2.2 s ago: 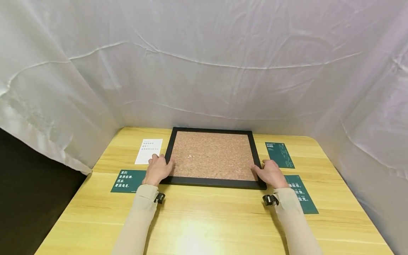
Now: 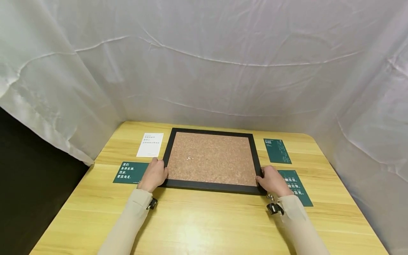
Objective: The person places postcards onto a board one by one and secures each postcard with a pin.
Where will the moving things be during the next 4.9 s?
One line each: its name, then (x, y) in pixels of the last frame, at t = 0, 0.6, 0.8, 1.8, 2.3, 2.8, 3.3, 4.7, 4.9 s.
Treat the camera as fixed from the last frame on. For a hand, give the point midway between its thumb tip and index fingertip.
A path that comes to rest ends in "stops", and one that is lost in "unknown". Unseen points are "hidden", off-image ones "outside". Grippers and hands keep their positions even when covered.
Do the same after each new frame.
left hand: (166, 169) (167, 169) (166, 169) (168, 170) (169, 160) (171, 150) (169, 154) stops
right hand: (257, 178) (258, 179) (258, 179) (257, 179) (257, 179) (257, 178) (256, 177) (280, 143) (281, 144)

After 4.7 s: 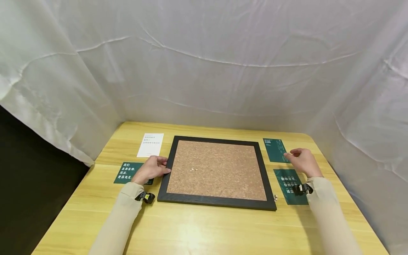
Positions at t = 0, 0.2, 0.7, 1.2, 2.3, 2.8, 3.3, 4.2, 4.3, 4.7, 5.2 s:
green postcard with thin outlined characters: (276, 150) (276, 150) (276, 150) (276, 150) (277, 153) (277, 154) (278, 154) (267, 144) (264, 143) (251, 142) (235, 142)
right hand: (289, 153) (290, 153) (289, 155) (284, 159) (282, 161) (289, 161) (291, 161) (280, 148) (276, 148) (263, 147) (247, 146)

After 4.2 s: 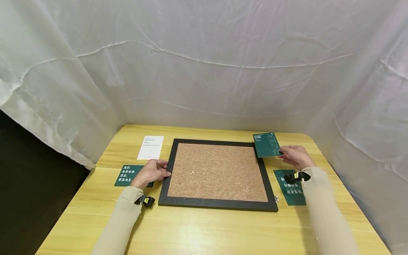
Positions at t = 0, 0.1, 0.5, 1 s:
green postcard with thin outlined characters: (267, 145) (263, 144) (251, 143) (235, 143)
right hand: (280, 149) (276, 148) (263, 148) (247, 148)

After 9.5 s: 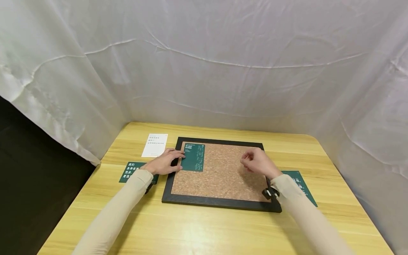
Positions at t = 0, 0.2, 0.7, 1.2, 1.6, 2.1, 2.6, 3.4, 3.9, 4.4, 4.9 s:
small push pin: hidden hidden hidden hidden hidden hidden (280, 198) (281, 196) (271, 175) (249, 156) (225, 145)
right hand: (242, 161) (251, 166) (266, 183) (273, 196) (278, 200) (280, 199) (280, 197) (283, 194) (272, 175) (249, 156) (226, 145)

